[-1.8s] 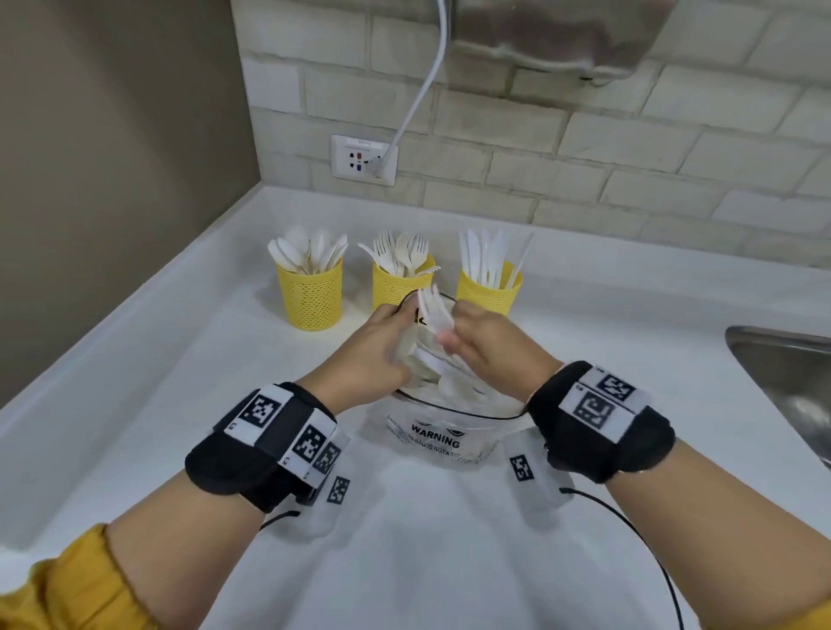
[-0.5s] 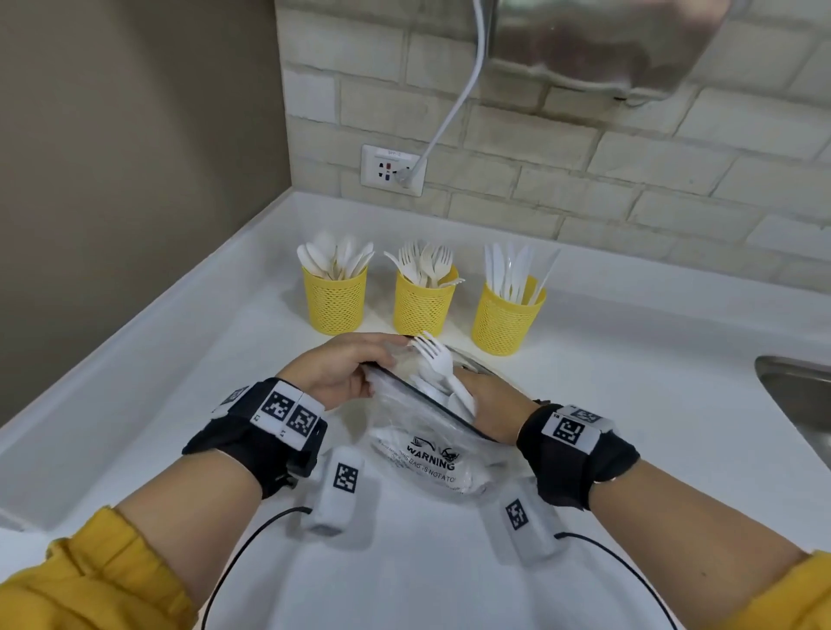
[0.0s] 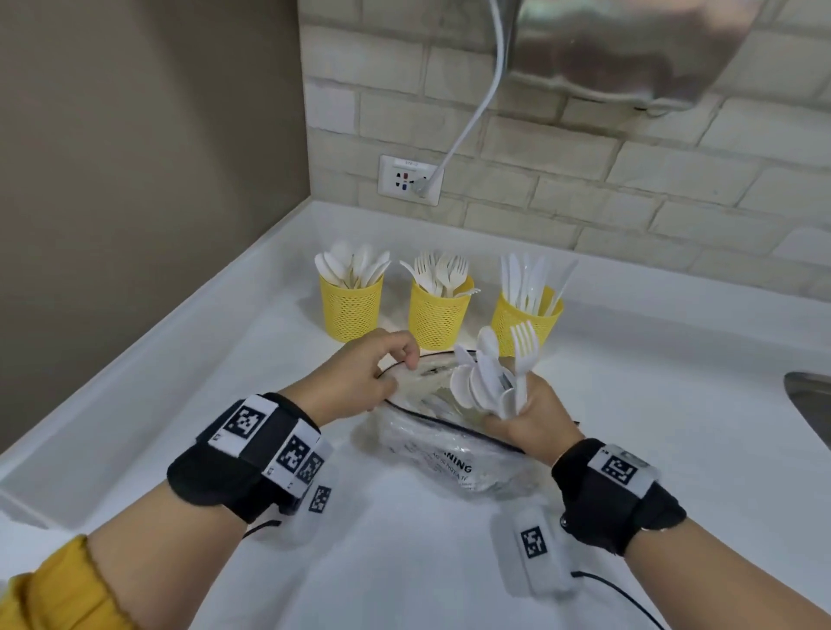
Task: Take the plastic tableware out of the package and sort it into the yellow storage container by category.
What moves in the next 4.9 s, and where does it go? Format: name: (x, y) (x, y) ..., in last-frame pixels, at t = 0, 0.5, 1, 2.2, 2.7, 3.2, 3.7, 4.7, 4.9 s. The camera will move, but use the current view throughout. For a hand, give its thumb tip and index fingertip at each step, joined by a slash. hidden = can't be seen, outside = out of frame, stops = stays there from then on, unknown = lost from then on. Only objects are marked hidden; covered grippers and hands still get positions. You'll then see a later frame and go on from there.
bunch of white plastic cutlery: (493, 377) (527, 330) (502, 316) (439, 297) (425, 293) (443, 293) (445, 297) (455, 317) (459, 312)
white plastic knives: hidden hidden hidden hidden (456, 280) (478, 231) (553, 193) (561, 201) (605, 169)
left hand: (393, 374)/(418, 372) (383, 398)/(407, 358) (536, 358)/(526, 328) (473, 281)/(483, 289) (458, 295)/(460, 282) (493, 315)/(492, 297) (480, 344)/(496, 310) (486, 356)/(479, 343) (486, 346)/(478, 330)
right hand: (474, 414)/(474, 379) (490, 348)/(495, 328) (463, 319)/(456, 311) (464, 294)/(457, 258) (456, 322)/(459, 290) (483, 255)/(487, 254) (511, 215)/(503, 214) (516, 218)/(511, 229) (573, 169)/(562, 178)

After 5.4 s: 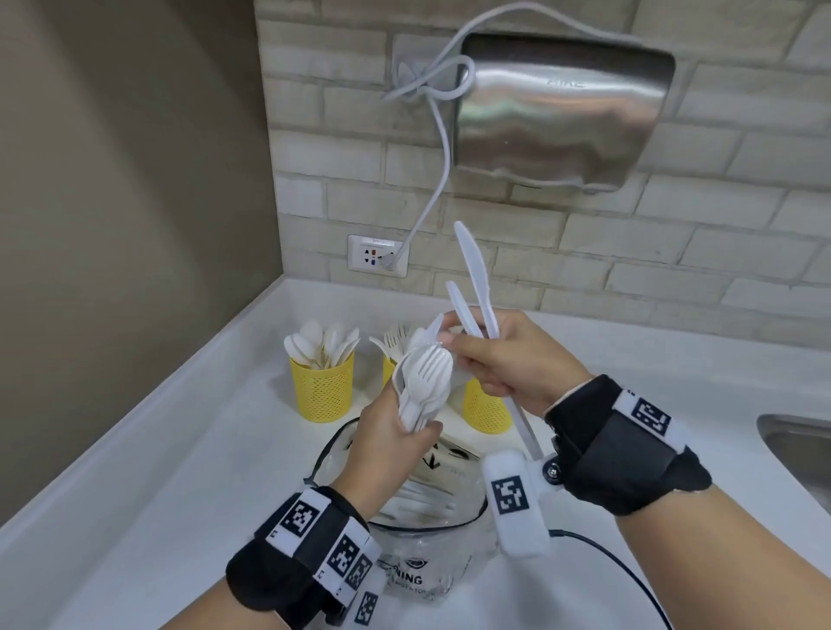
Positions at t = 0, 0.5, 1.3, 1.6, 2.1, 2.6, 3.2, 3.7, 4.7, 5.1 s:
bunch of white plastic cutlery: (421, 396) (397, 398) (385, 379) (401, 379) (388, 401) (391, 451) (396, 405) (398, 399) (376, 389) (386, 384)
white plastic knives: (487, 318) (643, 229) hidden hidden hidden hidden hidden hidden hidden hidden
white plastic forks: hidden hidden (394, 349) (416, 345) (484, 285) (433, 365) (478, 358) (447, 375) (470, 351) (441, 375)
left hand: (440, 420)/(427, 376) (424, 424)/(416, 401) (420, 381)/(422, 369) (437, 387)/(437, 378) (431, 418)/(430, 416) (422, 504)/(453, 489) (441, 416)/(434, 432) (445, 426)/(438, 391) (404, 369)/(405, 375) (414, 385)/(432, 383)
right hand: (443, 337)/(440, 334) (607, 215)/(600, 234) (484, 321)/(513, 299) (430, 319)/(434, 328) (443, 272)/(451, 268) (420, 416)/(397, 404) (446, 337)/(442, 339) (401, 371)/(389, 355) (439, 305)/(435, 315) (386, 383)/(387, 367)

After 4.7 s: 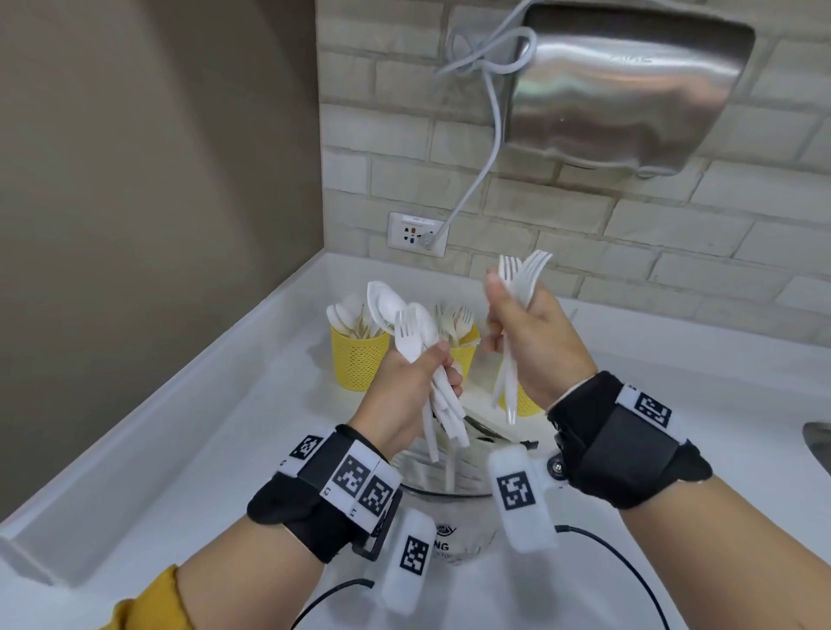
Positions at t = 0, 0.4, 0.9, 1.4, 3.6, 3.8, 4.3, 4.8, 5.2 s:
clear plastic zip bag: (452, 494) (452, 494) (452, 494) (452, 494) (452, 494) (452, 494) (452, 494) (452, 494) (420, 482)
bunch of white plastic cutlery: (418, 357) (428, 352) (436, 355) (426, 301) hidden hidden hidden hidden hidden
white plastic forks: (515, 325) (484, 346) (524, 309) (508, 267) hidden hidden hidden hidden hidden
bunch of white plastic cutlery: hidden hidden hidden hidden (437, 468) (437, 468) (437, 468) (437, 468) (412, 463)
left hand: (447, 340)/(447, 346) (455, 356)/(473, 355) (461, 352)/(463, 350) (444, 327)/(432, 328) unknown
right hand: (488, 278)/(482, 288) (431, 350)/(432, 336) (481, 264)/(497, 284) (484, 237)/(472, 245) unknown

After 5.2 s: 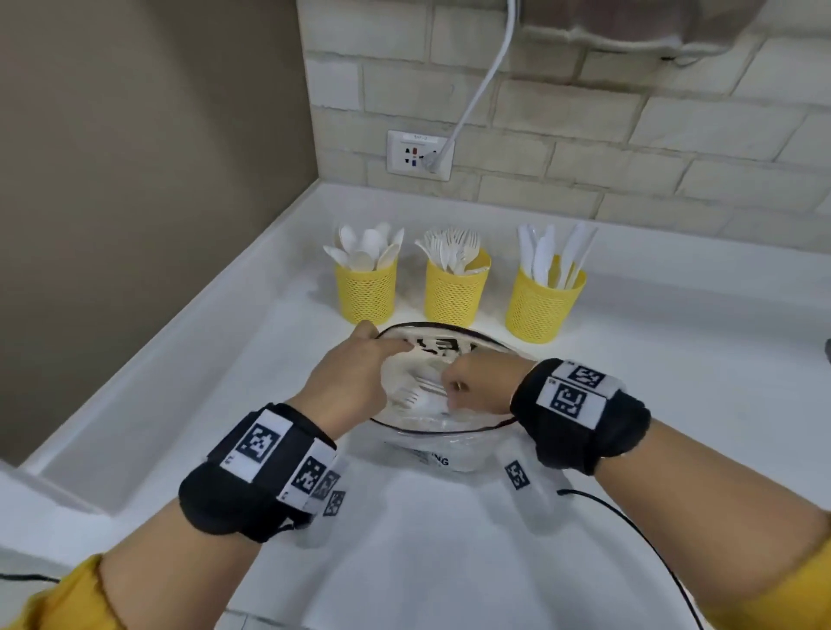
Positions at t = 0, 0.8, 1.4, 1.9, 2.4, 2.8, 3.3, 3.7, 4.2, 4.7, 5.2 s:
clear plastic zip bag: (435, 409) (421, 415) (413, 411) (409, 413) (414, 419) (414, 406) (408, 404) (409, 409) (412, 398) (442, 394) (442, 394)
bunch of white plastic cutlery: (426, 392) (410, 395) (411, 386) (401, 390) (412, 385) (436, 366) (444, 351) (436, 360) (487, 309) (479, 290) (472, 296)
left hand: (368, 386)/(415, 340) (352, 382)/(398, 332) (330, 358)/(370, 346) (336, 362)/(368, 336) (367, 376)/(388, 355) (348, 360)/(388, 329) (345, 337)/(367, 352) (374, 366)/(357, 374) (336, 377)/(329, 380) (476, 322)/(463, 266) (506, 293)/(529, 294)
right hand: (449, 389)/(455, 398) (433, 432)/(417, 368) (422, 409)/(414, 369) (421, 410)/(405, 386) (404, 412)/(392, 353) (426, 395)/(433, 362) (423, 386)/(424, 323) (432, 396)/(430, 345) (439, 333)/(448, 300) (453, 292)/(444, 283) (495, 212)/(453, 232)

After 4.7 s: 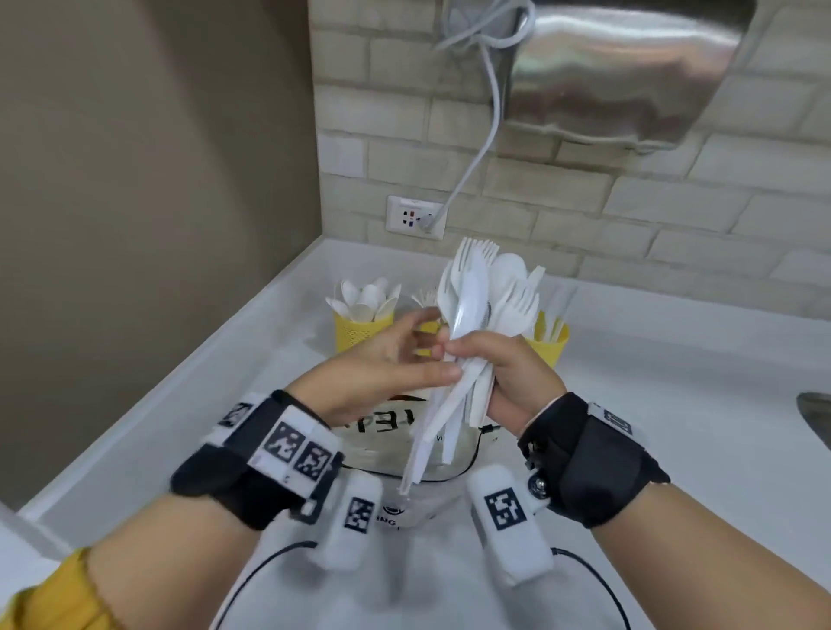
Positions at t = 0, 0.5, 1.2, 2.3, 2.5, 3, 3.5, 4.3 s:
bunch of white plastic cutlery: (470, 344) (467, 347) (415, 332) (403, 331) (401, 334) (398, 335) (398, 333) (392, 323)
white plastic knives: hidden hidden hidden hidden hidden hidden (443, 330) (493, 302)
left hand: (467, 375)/(456, 323) (494, 348)/(515, 350) (457, 332)/(462, 337) (446, 329)/(445, 327) (450, 334)/(446, 330) (441, 292)/(450, 316) (443, 305)/(457, 313) (431, 351)/(431, 334)
right hand: (446, 347)/(439, 339) (483, 278)/(447, 293) (427, 367)/(431, 323) (426, 368)/(427, 340) (428, 361)/(430, 332) (425, 353)/(429, 339) (433, 324)/(435, 345) (462, 280)/(447, 293)

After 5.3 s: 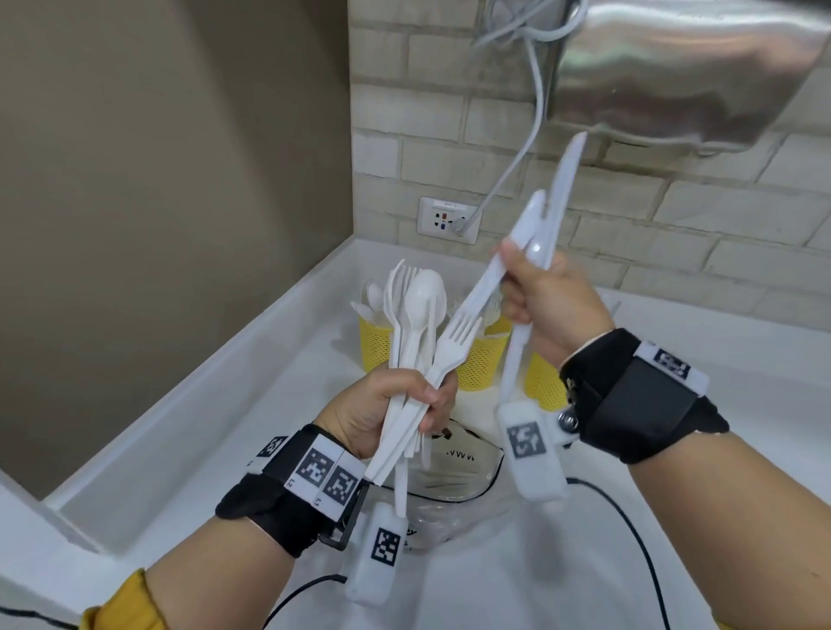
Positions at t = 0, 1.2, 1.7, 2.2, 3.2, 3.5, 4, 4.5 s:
bunch of white plastic cutlery: (413, 364) (383, 327) (376, 320) (384, 316) (405, 327) (417, 329) (444, 340) (449, 340)
white plastic knives: (535, 260) (556, 324) hidden hidden hidden hidden hidden hidden
white plastic fork: hidden hidden hidden hidden hidden hidden (504, 294) (485, 314)
left hand: (441, 403)/(459, 385) (418, 315)/(421, 305) (422, 329)/(431, 325) (437, 308)/(428, 312) (429, 289)/(446, 301) (451, 297)/(463, 315) (482, 339)/(496, 330) (484, 339)/(498, 335)
right hand: (499, 244)/(495, 260) (568, 276)/(571, 260) (417, 375)/(409, 309) (414, 380)/(399, 345) (419, 356)/(432, 346) (441, 344)/(457, 349) (472, 293)/(475, 313) (479, 305)/(482, 331)

